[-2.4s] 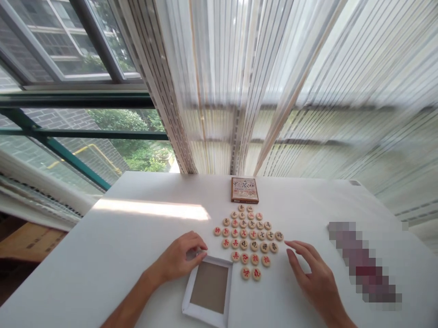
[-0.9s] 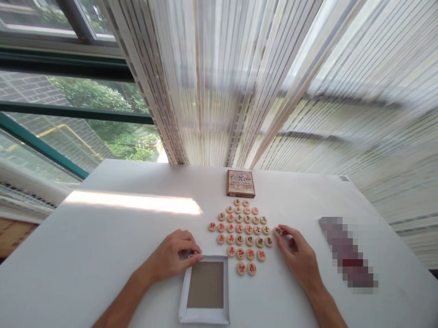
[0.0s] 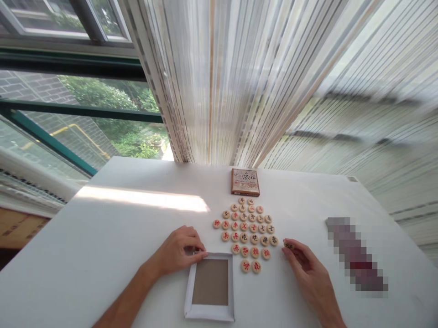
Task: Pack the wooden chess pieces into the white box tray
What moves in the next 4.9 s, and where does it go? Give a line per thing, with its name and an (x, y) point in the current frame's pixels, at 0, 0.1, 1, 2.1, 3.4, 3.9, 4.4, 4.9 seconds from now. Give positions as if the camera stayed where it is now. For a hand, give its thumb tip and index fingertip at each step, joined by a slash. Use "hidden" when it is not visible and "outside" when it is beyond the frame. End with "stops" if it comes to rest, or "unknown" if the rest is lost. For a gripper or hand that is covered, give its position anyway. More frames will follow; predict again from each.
wooden chess piece with black 将: (289, 246) (285, 251) (215, 268) (200, 274) (200, 271) (197, 264) (195, 259) (195, 259)
left hand: (205, 253)/(204, 255) (205, 253)/(204, 255) (195, 261)/(199, 254) (193, 261)/(200, 254) (193, 261)/(200, 255) (193, 260)/(200, 255) (190, 265)/(202, 256) (196, 267)/(201, 256)
right hand: (286, 249)/(287, 242) (282, 255)/(280, 247) (220, 268)/(210, 269) (207, 271)/(198, 274) (206, 271)/(196, 265) (199, 262)/(201, 265) (200, 260)/(203, 268) (207, 265)/(207, 271)

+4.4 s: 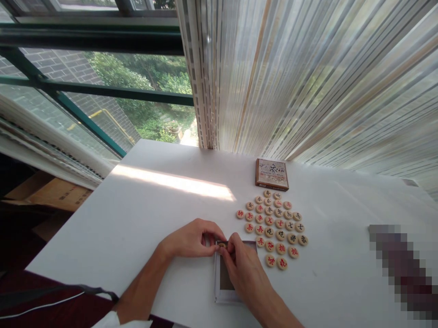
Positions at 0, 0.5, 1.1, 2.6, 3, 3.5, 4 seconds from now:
wooden chess piece with black 士: (299, 227) (299, 227) (299, 227) (318, 240) (327, 250) (304, 251) (303, 249)
left hand: (216, 250)/(227, 244) (222, 252)/(227, 243) (225, 257)/(229, 248) (219, 254)/(227, 245) stops
right hand: (225, 247)/(229, 255) (232, 252)/(233, 258) (280, 279)/(272, 270) (321, 250)/(316, 238) (329, 257)/(323, 242) (308, 256)/(297, 245) (300, 256)/(291, 245)

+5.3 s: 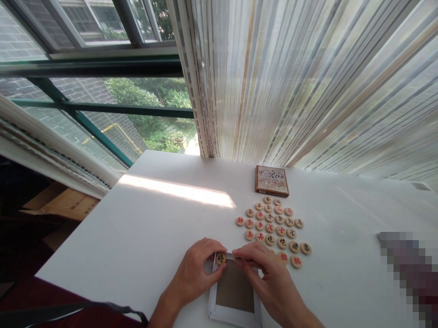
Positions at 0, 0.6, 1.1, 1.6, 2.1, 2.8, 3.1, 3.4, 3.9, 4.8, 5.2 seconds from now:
wooden chess piece with black 士: (239, 260) (229, 259) stops
wooden chess piece with black 象: (306, 248) (306, 248) (306, 248) (306, 248) (306, 248) (306, 248) (306, 248) (306, 250) (318, 273) (309, 275) (303, 271)
right hand: (239, 258)/(232, 257) (233, 261)/(230, 264) (233, 262)/(229, 266) (236, 268)/(228, 265) (235, 269)/(228, 270) (266, 274)/(254, 262) (317, 255)/(312, 236) (312, 259)/(302, 247) (323, 280)/(308, 264) (305, 283)/(297, 277) (306, 282)/(290, 260)

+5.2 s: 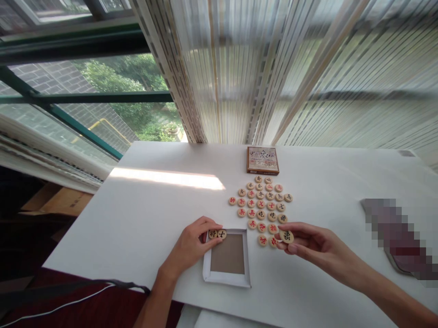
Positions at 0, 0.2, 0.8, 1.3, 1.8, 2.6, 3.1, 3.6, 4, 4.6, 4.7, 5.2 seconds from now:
wooden chess piece with black 象: (287, 237) (285, 235) (291, 230) (296, 240) (308, 236) (296, 242) (249, 245) (234, 239) stops
right hand: (289, 246)/(277, 229) (287, 243)/(278, 230) (295, 233)/(284, 224) (299, 243)/(285, 232) (306, 219)/(303, 241) (295, 233)/(288, 236) (258, 251)/(247, 239) (240, 248)/(232, 243) (235, 245)/(230, 243) (236, 244)/(229, 244) (235, 245)/(228, 244) (237, 245)/(232, 249)

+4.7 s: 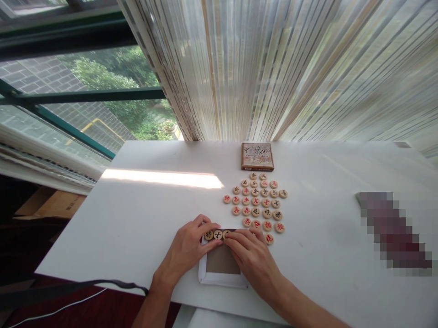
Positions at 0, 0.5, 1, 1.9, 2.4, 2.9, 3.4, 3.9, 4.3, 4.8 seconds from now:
wooden chess piece with black 马: (283, 194) (283, 194) (283, 194) (282, 193) (295, 191) (297, 194) (291, 199) (278, 200) (281, 190) (289, 187)
left hand: (219, 239)/(220, 229) (221, 242)/(222, 228) (226, 240)/(226, 229) (228, 243)/(227, 231) stops
right hand: (229, 243)/(223, 243) (231, 243)/(226, 248) (231, 246)/(226, 250) (284, 199)/(283, 195) (296, 196)/(291, 187) (297, 197)/(291, 189) (293, 201)/(289, 195) (283, 199)/(277, 196) (284, 193)/(279, 185) (292, 191)/(286, 184)

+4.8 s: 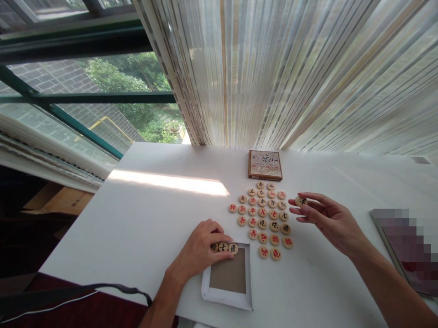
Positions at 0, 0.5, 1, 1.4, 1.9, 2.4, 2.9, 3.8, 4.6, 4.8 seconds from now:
wooden chess piece with black 马: (300, 200) (292, 206) (262, 233) (245, 250) (243, 250) (240, 249) (242, 249) stops
right hand: (304, 206)/(297, 197) (295, 212)/(286, 201) (262, 237)/(257, 231) (248, 258)/(240, 254) (244, 253)/(242, 256) (241, 249)/(239, 257) (246, 249)/(243, 257) (246, 256)/(240, 261) (249, 261)/(239, 256) (251, 257)/(244, 253)

